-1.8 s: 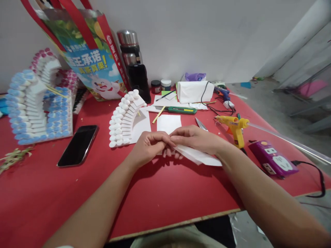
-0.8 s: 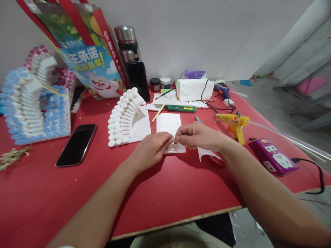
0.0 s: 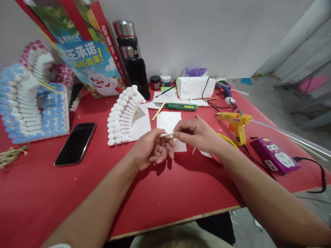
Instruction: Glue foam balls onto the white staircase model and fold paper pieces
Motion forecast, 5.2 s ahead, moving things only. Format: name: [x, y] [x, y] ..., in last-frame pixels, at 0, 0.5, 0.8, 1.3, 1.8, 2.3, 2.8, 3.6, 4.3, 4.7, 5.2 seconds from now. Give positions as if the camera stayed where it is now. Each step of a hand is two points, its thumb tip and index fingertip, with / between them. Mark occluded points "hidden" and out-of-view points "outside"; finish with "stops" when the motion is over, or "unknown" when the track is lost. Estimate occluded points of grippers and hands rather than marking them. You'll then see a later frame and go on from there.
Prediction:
white tissue paper strip: [171, 136] [175, 138] [175, 139] [174, 136] [192, 155] [188, 154] [187, 153] [185, 152] [187, 148] [188, 142] [190, 145]
left hand: [167, 131]/[173, 145] [173, 136]/[171, 147] [175, 139]/[171, 149] [172, 136]/[167, 148] [166, 136]/[164, 142] [169, 135]/[165, 142] [164, 137]/[165, 135] [173, 130]/[177, 127] [168, 127]/[172, 130] [167, 128]/[172, 131] [169, 129]/[170, 137]
right hand: [175, 135]/[176, 141] [174, 138]/[175, 142] [176, 139]/[177, 144] [174, 135]/[177, 138] [172, 134]/[177, 135] [171, 134]/[177, 135] [170, 130]/[175, 134] [170, 128]/[173, 133] [171, 122]/[170, 131] [171, 124]/[171, 129] [170, 128]/[173, 131]

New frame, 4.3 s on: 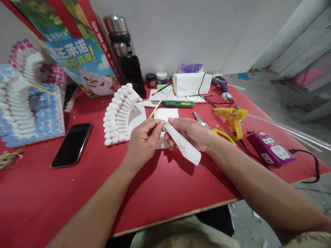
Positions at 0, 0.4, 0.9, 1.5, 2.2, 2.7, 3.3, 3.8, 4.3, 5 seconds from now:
white tissue paper strip: [183, 145] [184, 139] [186, 142] [184, 148] [185, 148] [180, 149] [186, 149] [179, 152] [181, 149] [185, 144]
left hand: [164, 125]/[168, 127] [163, 126]/[168, 128] [164, 127]/[166, 134] [166, 130]/[164, 142] [160, 137]/[163, 141] [163, 132]/[160, 140] [162, 129]/[161, 137] [156, 132]/[158, 137] [160, 131]/[163, 121] [166, 128]/[171, 128]
right hand: [166, 120]/[166, 128] [167, 122]/[167, 126] [166, 125]/[169, 128] [166, 132]/[171, 131] [167, 133]/[171, 132] [166, 130]/[169, 131] [166, 130]/[168, 129] [165, 128]/[167, 132] [165, 126]/[169, 128] [168, 128]/[171, 127]

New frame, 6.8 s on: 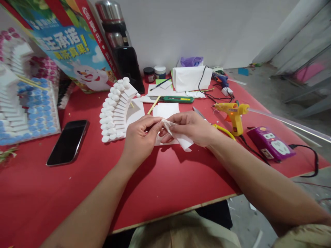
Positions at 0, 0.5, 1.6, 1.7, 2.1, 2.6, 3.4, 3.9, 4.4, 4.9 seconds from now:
white tissue paper strip: [180, 137] [172, 125] [177, 130] [173, 127] [177, 140] [177, 139] [174, 138] [176, 135] [175, 134] [174, 126]
left hand: [164, 123]/[168, 124] [165, 122]/[168, 122] [163, 121]/[165, 120] [162, 121]/[166, 121] [164, 126]/[168, 118] [167, 122]/[168, 119] [162, 120]/[164, 119] [168, 124]/[169, 120] [167, 123]/[171, 119] [164, 121]/[166, 117]
right hand: [164, 130]/[166, 130] [164, 124]/[173, 136] [162, 126]/[164, 125] [161, 124]/[169, 126] [163, 122]/[170, 130] [167, 123]/[166, 127] [165, 123]/[168, 129] [169, 123]/[169, 126] [166, 121]/[171, 127] [167, 132]/[165, 127]

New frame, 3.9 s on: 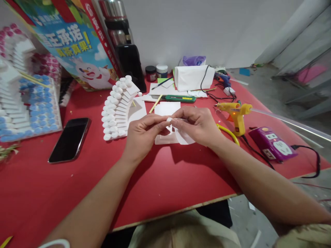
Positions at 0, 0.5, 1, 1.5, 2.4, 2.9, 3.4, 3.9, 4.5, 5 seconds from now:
white tissue paper strip: [179, 134] [177, 132] [177, 124] [184, 131] [173, 126] [178, 131] [176, 126] [173, 127] [172, 124] [170, 121]
right hand: [172, 121]/[171, 125] [168, 120]/[173, 125] [169, 131]/[167, 125] [176, 102]/[166, 124] [163, 120]/[170, 124] [168, 119]/[172, 124] [167, 122]/[173, 127] [169, 123]/[173, 130] [171, 125]/[173, 130] [171, 121]/[176, 127]

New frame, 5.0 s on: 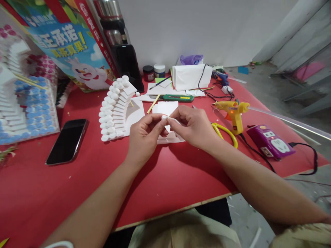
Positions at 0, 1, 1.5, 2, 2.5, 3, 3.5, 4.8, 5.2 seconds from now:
white tissue paper strip: [168, 121] [168, 121] [168, 119] [175, 124] [165, 117] [167, 119] [167, 122] [170, 119] [168, 122]
right hand: [168, 121]/[174, 126] [169, 122]/[170, 127] [170, 121]/[174, 126] [171, 109]/[165, 119] [166, 118]/[172, 129] [171, 122]/[169, 129] [168, 124]/[170, 130] [169, 121]/[171, 124] [168, 125]/[172, 129]

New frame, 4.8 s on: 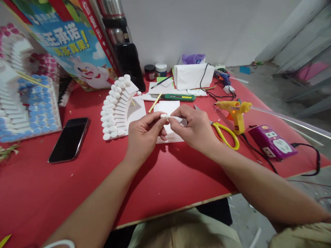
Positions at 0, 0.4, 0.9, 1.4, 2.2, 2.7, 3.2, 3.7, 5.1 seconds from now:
white tissue paper strip: [172, 118] [170, 121] [170, 122] [173, 118] [166, 120] [165, 123] [165, 125] [166, 125] [166, 123]
left hand: [169, 120]/[170, 115] [170, 122]/[170, 116] [172, 125]/[169, 121] [168, 120]/[166, 118] [170, 122]/[166, 121] [173, 128]/[166, 125] [173, 131]/[165, 127] [173, 130]/[164, 127] [170, 125]/[169, 121]
right hand: [170, 120]/[173, 123] [170, 124]/[174, 128] [172, 124]/[172, 127] [179, 96]/[175, 113] [169, 124]/[173, 129] [170, 127]/[172, 132] [170, 129]/[171, 132] [168, 127]/[169, 131] [168, 123]/[172, 126]

